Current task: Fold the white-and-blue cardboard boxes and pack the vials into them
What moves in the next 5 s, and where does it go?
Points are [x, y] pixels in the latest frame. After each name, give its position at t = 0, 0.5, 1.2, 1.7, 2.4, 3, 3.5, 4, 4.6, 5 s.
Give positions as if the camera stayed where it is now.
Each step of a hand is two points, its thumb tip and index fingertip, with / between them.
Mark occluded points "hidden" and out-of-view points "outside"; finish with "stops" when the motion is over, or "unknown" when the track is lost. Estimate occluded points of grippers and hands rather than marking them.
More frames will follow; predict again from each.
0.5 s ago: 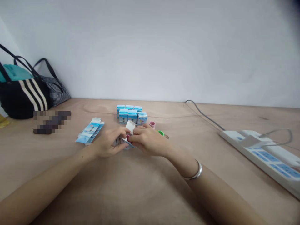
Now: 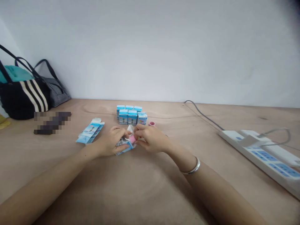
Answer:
white-and-blue cardboard box: [124, 146] [122, 148] [120, 143] [121, 144] [127, 143] [123, 146] [126, 147] [126, 146] [114, 132] [88, 125]
pink-capped vial: [131, 140] [138, 136] [142, 128] stops
key ring with yellow tag: hidden [136, 152] [133, 151] [150, 125] hidden hidden hidden hidden hidden hidden
left hand: [128, 146]/[128, 139] [126, 148]/[128, 143] [122, 147]/[129, 139] [120, 151]/[130, 130] [123, 149]/[128, 136] [117, 139]/[121, 139] [121, 150]/[127, 138] [121, 141]/[126, 135] [107, 130]/[110, 125] [86, 129]/[81, 120]
right hand: [138, 142]/[136, 142] [147, 132]/[145, 133] [134, 154]/[137, 149] [148, 129]/[151, 129] [139, 123]/[142, 126] [125, 151]/[130, 146] [129, 151]/[127, 140] [136, 139]/[131, 136] [136, 142]/[135, 129] [133, 149]/[131, 142]

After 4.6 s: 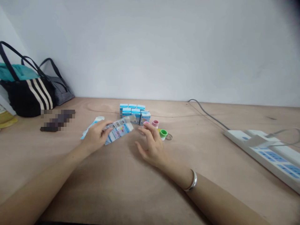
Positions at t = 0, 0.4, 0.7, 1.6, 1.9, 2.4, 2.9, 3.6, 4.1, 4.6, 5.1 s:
white-and-blue cardboard box: [119, 130] [93, 123] [95, 121] [92, 124] stops
white-and-blue cardboard box: [127, 113] [127, 113] [127, 113] [126, 117] [131, 141] [134, 142] [134, 141] [135, 141] [134, 144] [126, 141] [118, 146]
left hand: [111, 128]/[114, 123] [90, 127]/[85, 118] [102, 122]/[97, 115] [124, 121]/[124, 114] [129, 145]/[130, 132] [131, 148]/[127, 130] [133, 145]/[131, 126] [133, 146]/[132, 131] [132, 145]/[130, 134] [128, 144]/[133, 125] [123, 148]/[133, 127]
right hand: [140, 140]/[139, 128] [137, 148]/[134, 140] [136, 148]/[132, 144] [135, 148]/[131, 144] [131, 147]/[130, 127] [135, 129]/[131, 126] [132, 134]/[134, 134] [139, 137]/[137, 137] [141, 137]/[141, 140] [137, 137]/[137, 139] [143, 134]/[143, 136]

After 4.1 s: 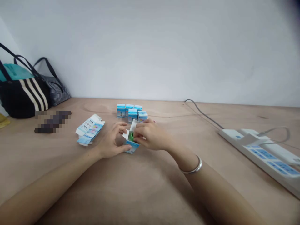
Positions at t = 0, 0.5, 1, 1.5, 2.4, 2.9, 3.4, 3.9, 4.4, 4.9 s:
white-and-blue cardboard box: [131, 144] [122, 142] [115, 147] [115, 144] [117, 143] [129, 149] [125, 146] [126, 146] [126, 146] [130, 149]
green-capped vial: [132, 136] [129, 136] [131, 136] [135, 133] [135, 130] stops
key ring with yellow tag: hidden hidden [129, 145] [131, 147] [169, 151] [171, 144] [172, 137] stops
left hand: [129, 146]/[127, 134] [125, 145]/[130, 125] [119, 149]/[130, 128] [119, 146]/[125, 123] [118, 148]/[124, 132] [130, 156]/[131, 146] [122, 152]/[124, 140] [119, 151]/[125, 141] [117, 151]/[121, 145] [123, 153]/[128, 147]
right hand: [137, 137]/[138, 141] [134, 137]/[134, 139] [140, 134]/[140, 136] [142, 128]/[143, 129] [173, 152]/[177, 153] [162, 126]/[164, 129] [127, 155]/[129, 145] [134, 151]/[130, 145] [134, 152]/[130, 146] [134, 154]/[132, 150]

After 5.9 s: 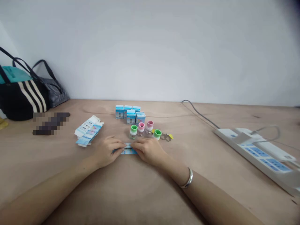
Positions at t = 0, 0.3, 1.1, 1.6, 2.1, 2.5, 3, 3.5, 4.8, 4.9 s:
white-and-blue cardboard box: [127, 149] [123, 147] [94, 129] stops
white-and-blue cardboard box: [131, 117] [131, 117] [131, 117] [131, 117] [131, 115] [126, 120] [128, 137] stops
green-capped vial: [134, 131] [134, 131] [134, 131] [136, 127] [135, 125] stops
green-capped vial: [157, 135] [157, 135] [157, 135] [153, 133] [151, 128] stops
flattened white-and-blue boxes: [89, 135] [89, 135] [74, 133] [71, 134] stops
left hand: [123, 147]/[127, 146] [116, 142]/[121, 140] [111, 139]/[111, 130] [133, 134]/[133, 125] [128, 119]/[130, 111] [125, 124]/[125, 116] [127, 139]/[127, 131] [124, 142]/[127, 127] [125, 139]/[129, 131] [125, 140]/[129, 132]
right hand: [135, 146]/[132, 146] [136, 143]/[132, 136] [137, 148]/[141, 151] [150, 143]/[153, 143] [146, 143]/[149, 143] [142, 144]/[145, 147] [128, 139]/[125, 127] [127, 132]/[128, 132] [133, 132]/[130, 134] [133, 134]/[131, 134]

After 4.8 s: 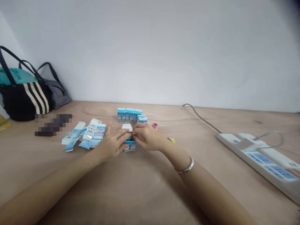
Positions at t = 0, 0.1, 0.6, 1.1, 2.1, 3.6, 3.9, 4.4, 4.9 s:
white-and-blue cardboard box: [130, 143] [130, 143] [131, 142] [129, 144] [124, 140] [126, 139] [126, 140] [129, 142] [128, 141]
blue-capped vial: hidden hidden [130, 136] [128, 135] [139, 125] [161, 141] [160, 139] [160, 133] [160, 134]
key ring with yellow tag: hidden hidden hidden hidden [150, 134] [168, 150] stops
left hand: [127, 143]/[131, 135] [127, 143]/[131, 136] [127, 144]/[126, 133] [127, 145]/[127, 137] [125, 143]/[125, 135] [126, 143]/[127, 129] [127, 145]/[128, 132] [124, 147]/[134, 134] [126, 152]/[125, 126]
right hand: [135, 136]/[133, 138] [135, 137]/[133, 138] [133, 136]/[133, 137] [132, 134]/[130, 135] [148, 124]/[150, 125] [168, 146]/[166, 139] [159, 144]/[163, 141] [155, 134]/[159, 130] [131, 148]/[132, 137]

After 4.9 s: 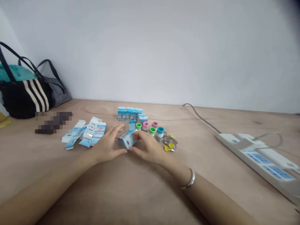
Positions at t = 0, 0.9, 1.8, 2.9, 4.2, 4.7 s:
white-and-blue cardboard box: [128, 140] [134, 146] [136, 145] [133, 151] [92, 131] [86, 132]
key ring with yellow tag: [169, 148] [169, 148] [169, 148] [169, 148] [169, 148] [168, 140]
left hand: [126, 150]/[125, 124] [126, 152]/[130, 141] [125, 149]/[132, 137] [125, 147]/[128, 146] [101, 121]/[100, 117] [138, 116]/[148, 115]
right hand: [131, 147]/[132, 136] [135, 149]/[140, 141] [137, 150]/[134, 138] [139, 148]/[135, 147] [157, 137]/[159, 132] [165, 148]/[167, 133]

